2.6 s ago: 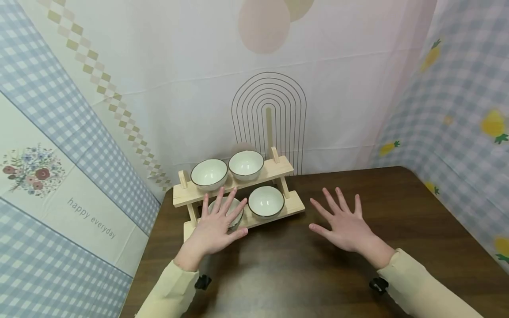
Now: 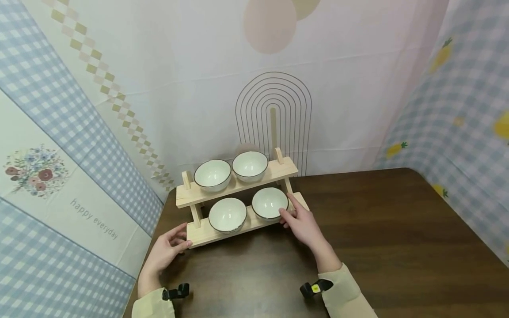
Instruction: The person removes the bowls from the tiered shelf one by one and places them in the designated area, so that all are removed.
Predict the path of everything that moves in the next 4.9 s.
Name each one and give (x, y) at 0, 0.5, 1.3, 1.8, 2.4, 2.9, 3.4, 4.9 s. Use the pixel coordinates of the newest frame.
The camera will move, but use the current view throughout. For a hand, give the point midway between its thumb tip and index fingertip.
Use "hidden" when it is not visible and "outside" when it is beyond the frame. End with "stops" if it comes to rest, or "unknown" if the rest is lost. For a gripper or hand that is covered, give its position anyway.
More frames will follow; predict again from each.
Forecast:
white bowl with dark rim: (270, 204) (270, 204) (270, 204) (271, 204) (271, 205) (276, 202) (299, 203) (321, 189)
right hand: (286, 200) (285, 200) (285, 201) (287, 202) (287, 203) (291, 198) (314, 197) (336, 189)

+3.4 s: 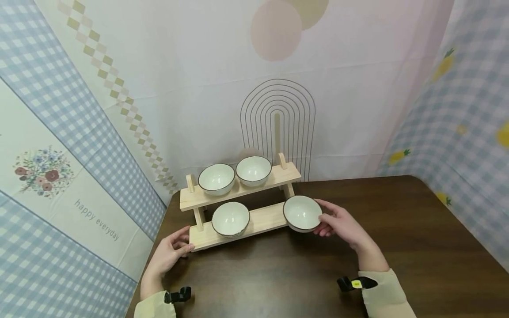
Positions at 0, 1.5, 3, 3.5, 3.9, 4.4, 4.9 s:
white bowl with dark rim: (302, 214) (326, 200) (323, 200) stops
right hand: (318, 208) (343, 201) (338, 202) (337, 202) (337, 202) (339, 202) (345, 199)

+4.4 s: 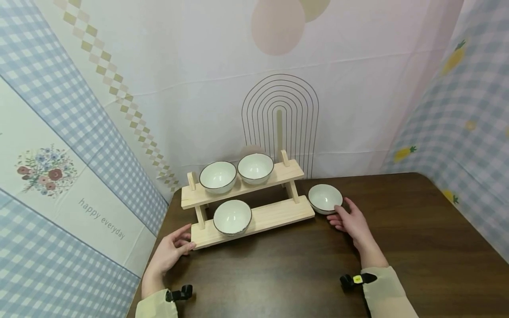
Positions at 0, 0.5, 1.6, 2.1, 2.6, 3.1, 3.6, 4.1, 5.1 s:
right hand: (342, 200) (349, 197) (348, 190) (292, 200) (252, 207) (247, 210) stops

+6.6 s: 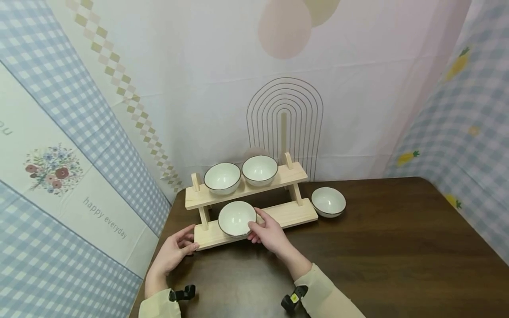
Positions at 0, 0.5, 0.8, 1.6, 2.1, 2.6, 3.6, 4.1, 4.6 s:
white bowl with dark rim: (238, 219) (246, 219) (255, 218) (268, 216) (282, 212) (296, 210) (311, 205) (319, 201) (327, 197)
right hand: (252, 215) (261, 218) (270, 218) (284, 215) (298, 211) (311, 209) (326, 205) (335, 201) (342, 196)

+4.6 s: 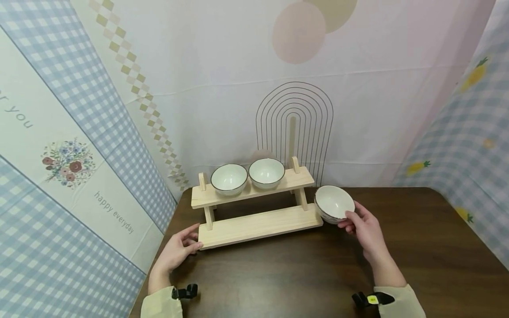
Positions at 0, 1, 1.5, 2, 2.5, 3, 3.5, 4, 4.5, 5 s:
white bowl with dark rim: (335, 204) (349, 200) (361, 200) (371, 202) (373, 205) (373, 208) stops
right hand: (351, 204) (365, 203) (375, 204) (386, 207) (389, 211) (389, 213) (390, 214) (391, 216) (389, 216) (385, 215)

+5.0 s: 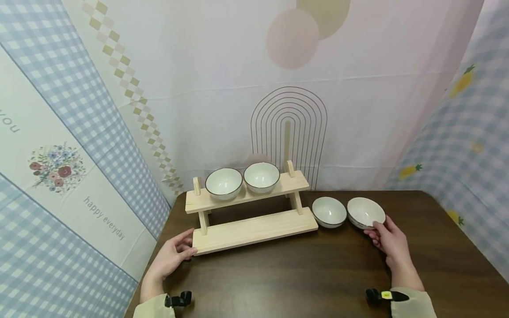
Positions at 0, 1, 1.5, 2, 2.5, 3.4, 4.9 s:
left hand: (197, 239) (197, 239) (198, 239) (199, 238) (199, 237) (188, 210) (194, 196)
right hand: (379, 217) (380, 218) (380, 218) (380, 213) (380, 212) (365, 186) (292, 185)

